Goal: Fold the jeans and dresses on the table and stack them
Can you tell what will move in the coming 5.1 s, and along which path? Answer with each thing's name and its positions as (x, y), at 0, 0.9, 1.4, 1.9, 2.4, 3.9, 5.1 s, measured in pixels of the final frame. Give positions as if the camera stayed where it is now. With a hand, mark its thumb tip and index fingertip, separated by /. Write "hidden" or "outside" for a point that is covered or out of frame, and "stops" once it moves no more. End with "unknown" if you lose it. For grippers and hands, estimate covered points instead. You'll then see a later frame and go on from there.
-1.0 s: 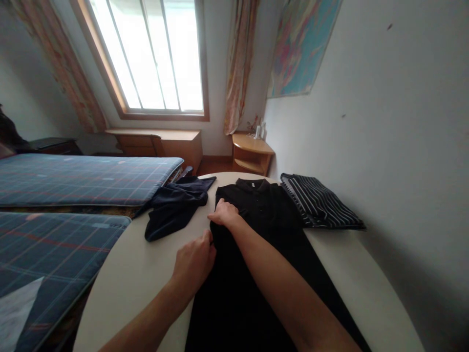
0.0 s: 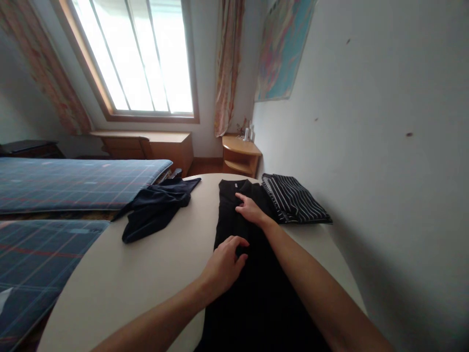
black collared dress: (249, 256) (239, 250) (236, 243) (236, 234) (236, 231) (237, 236) (235, 244)
left hand: (242, 255)/(248, 247) (234, 248)/(232, 227) (234, 252)/(235, 228) (233, 252)/(235, 227) (232, 255)/(236, 227) (232, 242)/(233, 240) (228, 233)/(230, 231)
right hand: (237, 209)/(232, 193) (232, 216)/(234, 207) (226, 188)/(233, 183) (227, 177)/(225, 176) (219, 175)/(219, 176) (226, 182)/(223, 181) (232, 216)/(234, 205)

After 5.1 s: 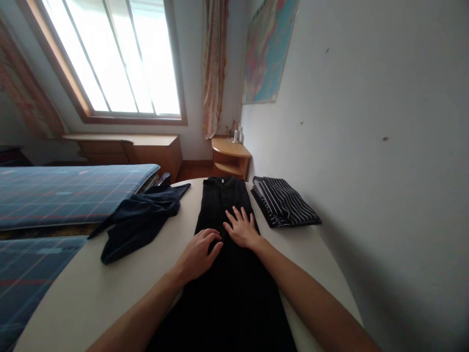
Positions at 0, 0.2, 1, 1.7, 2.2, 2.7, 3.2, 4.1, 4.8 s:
black collared dress: (229, 254) (229, 260) (228, 266) (229, 266) (228, 267) (228, 263) (229, 264) (231, 265) (232, 267)
left hand: (221, 244)/(223, 241) (218, 271)/(220, 260) outside/(227, 348) (228, 349)/outside outside/(247, 324) outside/(249, 298) outside/(250, 312) outside outside
right hand: (224, 224)/(226, 212) (227, 232)/(228, 219) (234, 263)/(223, 247) (227, 252)/(220, 243) (227, 245)/(223, 232) (219, 209)/(217, 206) (226, 219)/(223, 212) (241, 254)/(232, 246) (239, 255)/(229, 258)

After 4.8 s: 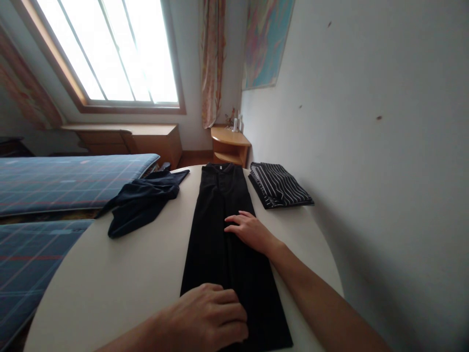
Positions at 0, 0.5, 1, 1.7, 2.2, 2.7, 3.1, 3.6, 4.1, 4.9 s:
black collared dress: (226, 237) (225, 237) (224, 238) (224, 245) (224, 245) (225, 246) (225, 246) (225, 247) (225, 247) (224, 241)
left hand: (245, 335)/(243, 332) (246, 344)/(243, 338) (237, 325)/(254, 288) (227, 299)/(238, 273) outside/(230, 328) outside/(239, 307) (217, 341)/(238, 316) (213, 349)/(242, 325) outside/(244, 337) (235, 335)/(258, 311)
right hand: (233, 230)/(225, 232) (230, 233)/(223, 230) (230, 232)/(228, 217) (238, 279)/(233, 253) outside/(236, 331) outside/(234, 342) (241, 341)/(236, 338) (246, 351)/(233, 343) outside (239, 239)/(236, 242)

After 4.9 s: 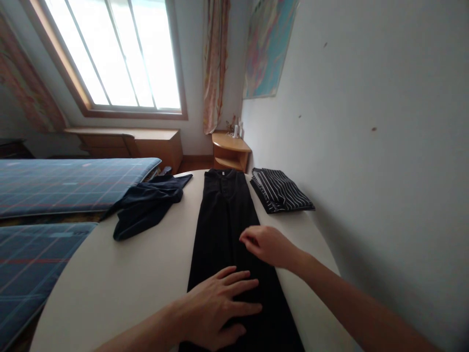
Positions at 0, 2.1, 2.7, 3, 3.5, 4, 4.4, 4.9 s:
black collared dress: (230, 244) (230, 240) (229, 238) (228, 234) (228, 232) (227, 231) (227, 233) (227, 235)
left hand: (244, 336)/(266, 312) (241, 321)/(259, 309) (234, 301)/(256, 286) (236, 294)/(255, 283) (240, 292)/(253, 273) (234, 279)/(245, 266) (235, 299)/(256, 284) (233, 300)/(249, 271)
right hand: (245, 242)/(242, 245) (229, 205)/(228, 197) (226, 194)/(231, 186) (227, 188)/(233, 182) (224, 186)/(234, 178) (223, 180)/(231, 176) (216, 190)/(219, 185) (211, 207)/(213, 198)

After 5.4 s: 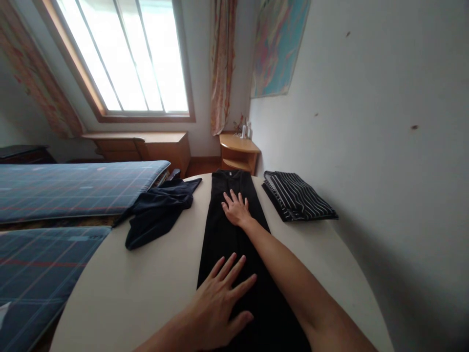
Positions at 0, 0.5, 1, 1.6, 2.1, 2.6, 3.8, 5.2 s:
black collared dress: (239, 244) (242, 259) (242, 264) (243, 262) (241, 261) (246, 276) (250, 308) (251, 291)
left hand: (245, 316)/(257, 275) (237, 324)/(245, 287) outside outside/(246, 341) outside/(234, 344) outside (209, 327)/(238, 308) (238, 243)/(242, 237)
right hand: (222, 203)/(225, 193) (244, 272)/(240, 249) outside/(248, 328) outside/(239, 338) outside/(261, 334) outside (277, 322)/(271, 311) (264, 245)/(256, 236)

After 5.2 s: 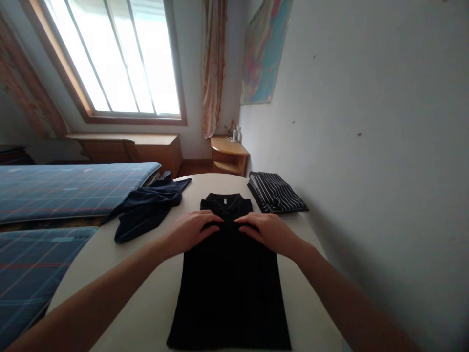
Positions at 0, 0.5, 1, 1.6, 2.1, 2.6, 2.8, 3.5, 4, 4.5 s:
black collared dress: (229, 269) (229, 265) (230, 287) (230, 265) (229, 258) (229, 255) (228, 255) (226, 254) (225, 250) (218, 246)
left hand: (218, 228)/(223, 225) (215, 232)/(219, 227) (211, 255)/(215, 251) (211, 204)/(213, 201) (211, 207)/(209, 204) (206, 206)/(205, 204) (204, 205)/(204, 205) (220, 223)/(221, 210) (236, 242)/(231, 221) (217, 222)/(215, 209)
right hand: (240, 229)/(235, 223) (239, 232)/(234, 224) (244, 255)/(237, 246) (241, 203)/(238, 199) (239, 207)/(235, 202) (240, 204)/(238, 198) (239, 203)/(239, 197) (221, 215)/(219, 208) (222, 212)/(224, 203) (221, 213)/(222, 204)

